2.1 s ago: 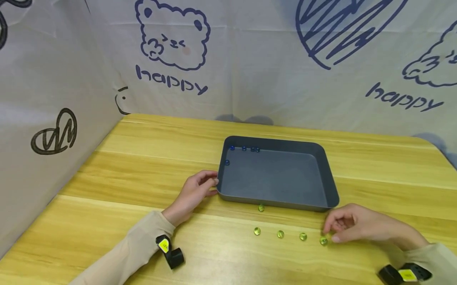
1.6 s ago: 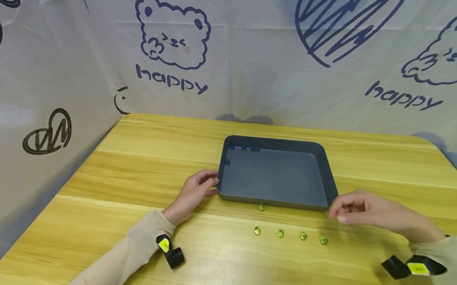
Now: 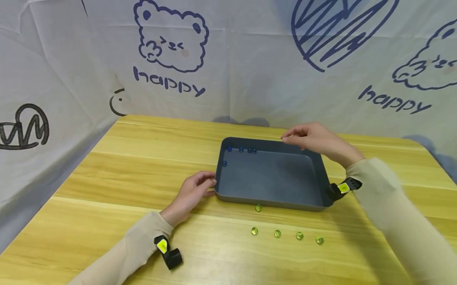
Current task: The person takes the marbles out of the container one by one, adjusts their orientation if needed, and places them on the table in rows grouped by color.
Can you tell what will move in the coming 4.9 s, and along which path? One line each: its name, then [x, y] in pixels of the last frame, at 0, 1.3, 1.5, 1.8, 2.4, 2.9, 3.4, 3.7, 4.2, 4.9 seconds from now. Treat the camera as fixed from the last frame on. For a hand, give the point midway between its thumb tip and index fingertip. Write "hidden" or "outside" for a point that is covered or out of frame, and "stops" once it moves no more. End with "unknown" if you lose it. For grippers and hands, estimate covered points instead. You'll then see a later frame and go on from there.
blue glass marble: [224, 163] [224, 163] [224, 163] [224, 163] [225, 165] [225, 165] [229, 144] [230, 140] [231, 167] [231, 216]
right hand: [277, 139] [234, 150] [230, 154] [226, 159] [223, 163] [224, 161] [227, 145] [229, 141] [232, 167] [231, 212]

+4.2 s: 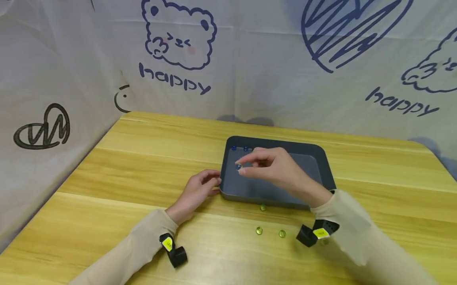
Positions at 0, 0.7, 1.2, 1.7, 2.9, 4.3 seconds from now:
blue glass marble: [238, 166] [236, 215] [228, 252] [227, 257] [228, 251] [228, 249]
right hand: [238, 166] [236, 211] [227, 245] [224, 252] [224, 249] [225, 246]

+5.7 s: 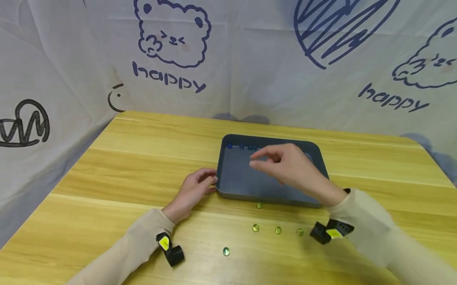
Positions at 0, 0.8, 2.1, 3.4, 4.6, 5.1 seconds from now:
blue glass marble: [255, 147] [255, 147] [253, 149] [251, 149] [261, 140] [263, 167]
right hand: [247, 163] [257, 143] [251, 150] [248, 149] [258, 141] [261, 167]

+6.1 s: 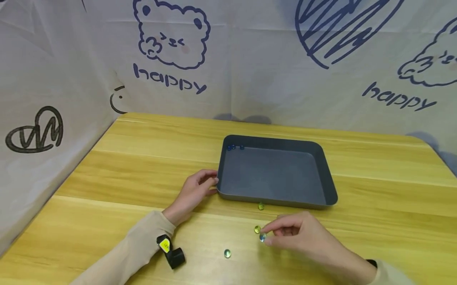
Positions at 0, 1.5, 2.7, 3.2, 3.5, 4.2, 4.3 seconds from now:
blue glass marble: [263, 237] [256, 258] stops
right hand: [261, 230] [251, 255] [251, 254] [256, 245] [265, 220] [272, 163] [271, 157]

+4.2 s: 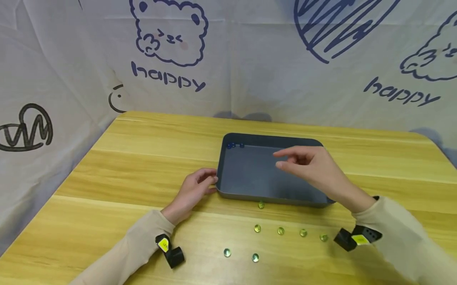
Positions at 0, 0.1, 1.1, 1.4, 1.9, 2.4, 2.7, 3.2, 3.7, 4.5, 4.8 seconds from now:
blue glass marble: [241, 146] [241, 146] [241, 146] [241, 146] [241, 146] [241, 146] [242, 145] [242, 149] [244, 150] [247, 142] [250, 142]
right hand: [272, 160] [271, 154] [257, 129] [250, 130] [242, 136] [239, 141] [239, 143] [239, 148] [241, 149] [244, 142] [247, 142]

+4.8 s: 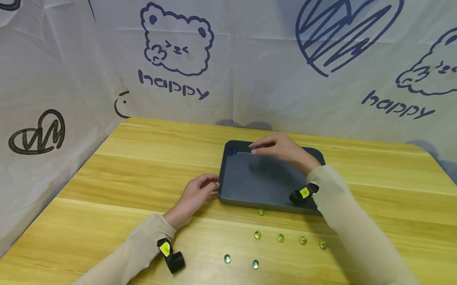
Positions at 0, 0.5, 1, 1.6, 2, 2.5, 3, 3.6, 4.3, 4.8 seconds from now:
blue glass marble: [253, 149] [264, 157] [274, 182] [278, 216] [285, 241] [287, 268] [286, 265] stops
right hand: [249, 149] [257, 157] [269, 182] [272, 213] [279, 238] [281, 261] [280, 260] [279, 258] stops

